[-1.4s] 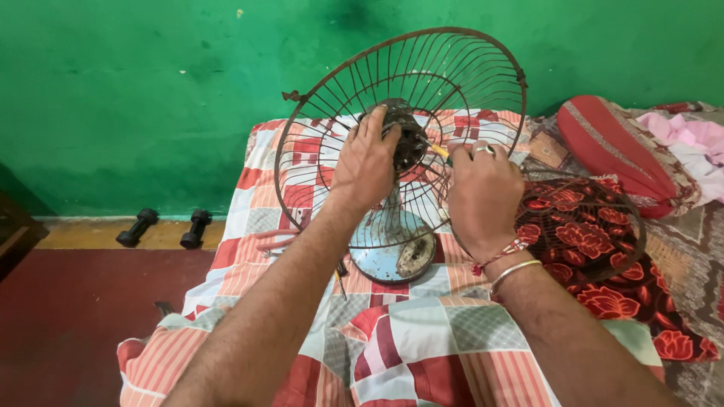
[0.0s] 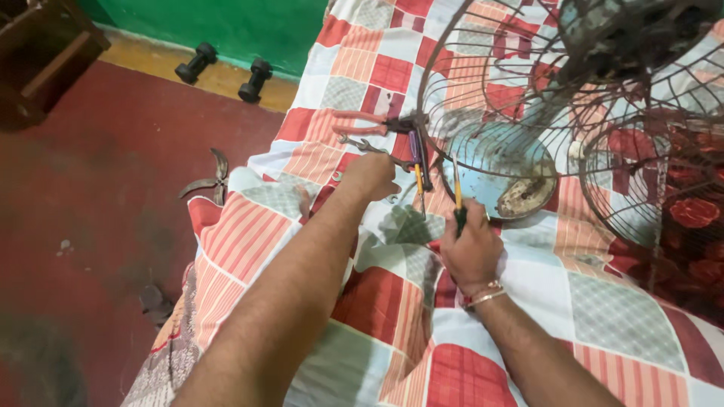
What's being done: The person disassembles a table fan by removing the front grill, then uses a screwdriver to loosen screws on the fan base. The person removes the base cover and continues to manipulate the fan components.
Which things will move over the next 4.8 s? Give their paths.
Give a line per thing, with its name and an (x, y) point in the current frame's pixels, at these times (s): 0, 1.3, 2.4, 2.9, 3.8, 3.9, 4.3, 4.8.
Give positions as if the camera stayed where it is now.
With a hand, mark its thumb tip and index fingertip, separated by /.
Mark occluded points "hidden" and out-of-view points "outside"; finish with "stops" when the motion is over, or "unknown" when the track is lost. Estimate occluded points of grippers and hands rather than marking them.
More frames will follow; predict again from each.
rusty wire rear fan grill: (588, 79) (588, 79) outside outside outside outside outside outside
green-handled screwdriver with yellow shaft: (459, 206) (405, 183) stops
left hand: (397, 192)/(386, 182) (437, 208)/(439, 191) (604, 53)/outside (635, 34)/outside (624, 37)/outside (631, 35)/outside (631, 31)/outside (568, 81)/(620, 0)
right hand: (450, 215)/(464, 201) (485, 189)/(490, 176) (677, 48)/outside (698, 21)/outside (696, 9)/(709, 24) (693, 12)/(704, 26) (694, 12)/(697, 30) (686, 40)/(690, 44)

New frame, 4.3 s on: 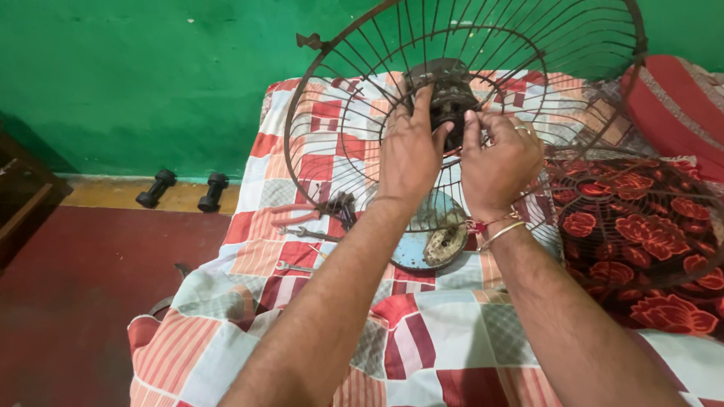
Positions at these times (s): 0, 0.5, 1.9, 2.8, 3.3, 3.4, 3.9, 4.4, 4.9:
left hand: (448, 126)/(422, 82) (417, 165)/(425, 113) (409, 170)/(405, 177) (405, 171)/(405, 174) (404, 172)/(403, 169) (404, 172)/(403, 170) (411, 169)/(405, 173) stops
right hand: (470, 113)/(478, 123) (474, 130)/(479, 131) (423, 156)/(435, 160) (423, 156)/(433, 161) (424, 158)/(433, 160) (423, 160)/(433, 159) (421, 161)/(432, 159) (422, 160)/(431, 159) (468, 160)/(463, 164)

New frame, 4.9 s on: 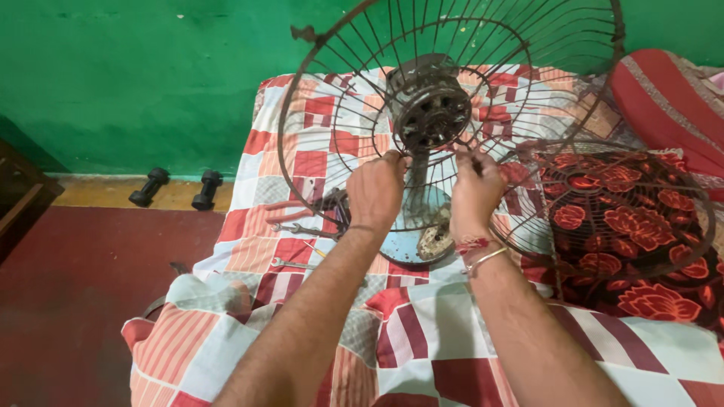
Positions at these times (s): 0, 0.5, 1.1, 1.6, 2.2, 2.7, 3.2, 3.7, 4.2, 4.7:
right hand: (462, 151)/(458, 155) (458, 132)/(459, 153) (454, 141)/(464, 145) (449, 142)/(465, 144) (455, 139)/(464, 139) (448, 143)/(466, 136) (451, 143)/(465, 133) (454, 142)/(461, 133) (455, 142)/(457, 133) (475, 116)/(473, 128)

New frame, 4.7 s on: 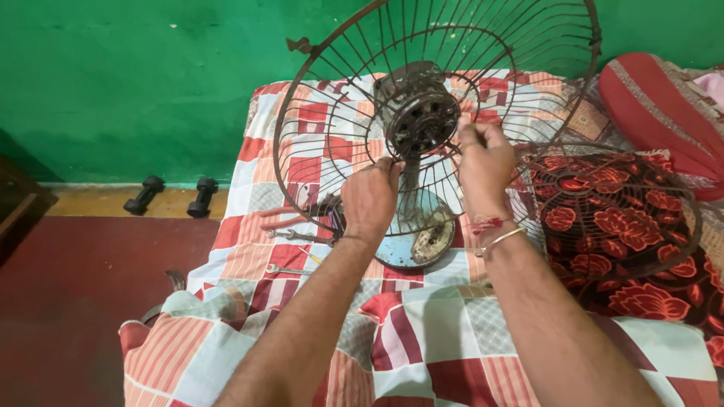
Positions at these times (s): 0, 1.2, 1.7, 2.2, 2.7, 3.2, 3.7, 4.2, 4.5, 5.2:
left hand: (400, 162)/(392, 167) (400, 165)/(389, 175) (399, 165)/(388, 177) (401, 166)/(389, 179) stops
right hand: (464, 121)/(462, 133) (447, 108)/(457, 118) (444, 113)/(459, 119) (444, 118)/(458, 118) (449, 114)/(459, 115) (449, 110)/(456, 119) (447, 116)/(458, 124) (447, 117)/(458, 129) (449, 119)/(458, 122) (454, 112)/(457, 127)

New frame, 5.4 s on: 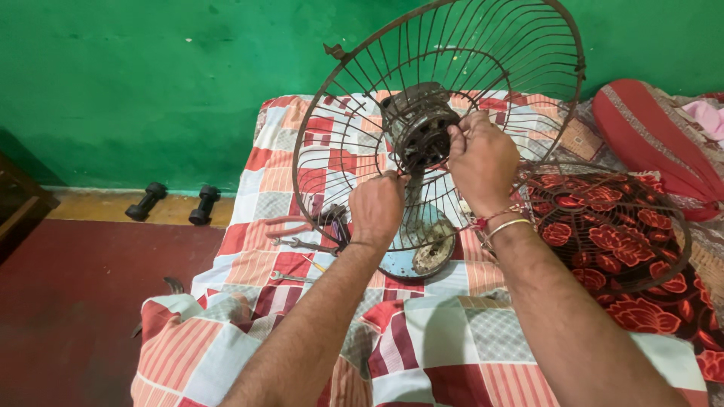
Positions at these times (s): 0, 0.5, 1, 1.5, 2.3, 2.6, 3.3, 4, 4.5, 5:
rusty wire rear fan grill: (438, 122) (437, 122) (439, 124) (456, 129) (544, 160) (593, 165) (597, 219) (579, 218) stops
small metal screws: hidden hidden hidden hidden hidden hidden hidden (608, 213) (532, 231) (467, 258)
left hand: (406, 176)/(395, 189) (405, 175)/(394, 186) (406, 177)/(394, 190) (408, 179)/(397, 179) (522, 180)/(499, 190) (574, 178)/(554, 180) (590, 209)/(571, 213) (556, 206)/(554, 200) (463, 231)/(462, 224) (348, 235)/(347, 233)
right hand: (454, 126)/(465, 129) (452, 123)/(461, 134) (454, 129)/(463, 131) (496, 165)/(494, 166) (616, 190)/(601, 189) (689, 196)/(671, 192) (672, 200)/(659, 192) (612, 202)/(598, 198) (526, 227)/(526, 219) (464, 261)/(459, 249)

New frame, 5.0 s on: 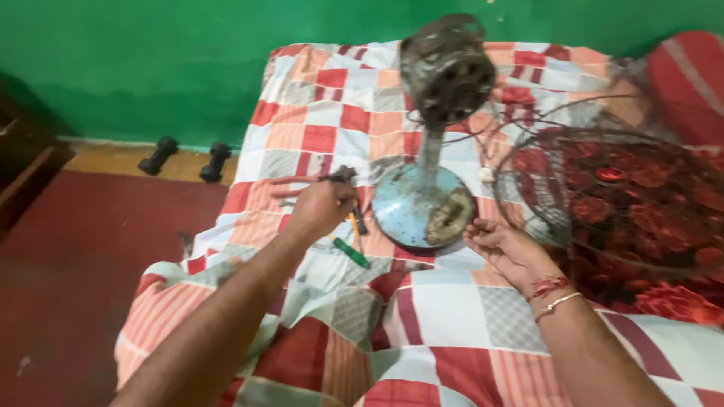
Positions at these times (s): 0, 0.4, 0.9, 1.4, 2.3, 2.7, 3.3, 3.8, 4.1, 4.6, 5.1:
small metal screws: (482, 234) (397, 213) (366, 177) (343, 152) (320, 151) stops
left hand: (353, 203)/(353, 201) (318, 206)/(316, 199) (320, 182)/(317, 174) (323, 182)/(314, 175) (340, 200)/(332, 188) (348, 211)/(344, 202) (349, 214)/(346, 195) (356, 220)/(351, 204) (361, 213)/(355, 190) (370, 206)/(365, 189) (431, 145)/(413, 119)
right hand: (479, 238)/(474, 224) (403, 202)/(393, 201) (357, 171)/(353, 173) (353, 138)/(347, 147) (360, 197)/(362, 192) (415, 204)/(416, 194) (454, 188)/(459, 175) (462, 184)/(467, 174) (453, 185)/(460, 176) (456, 171)/(459, 157) (435, 175)/(446, 143)

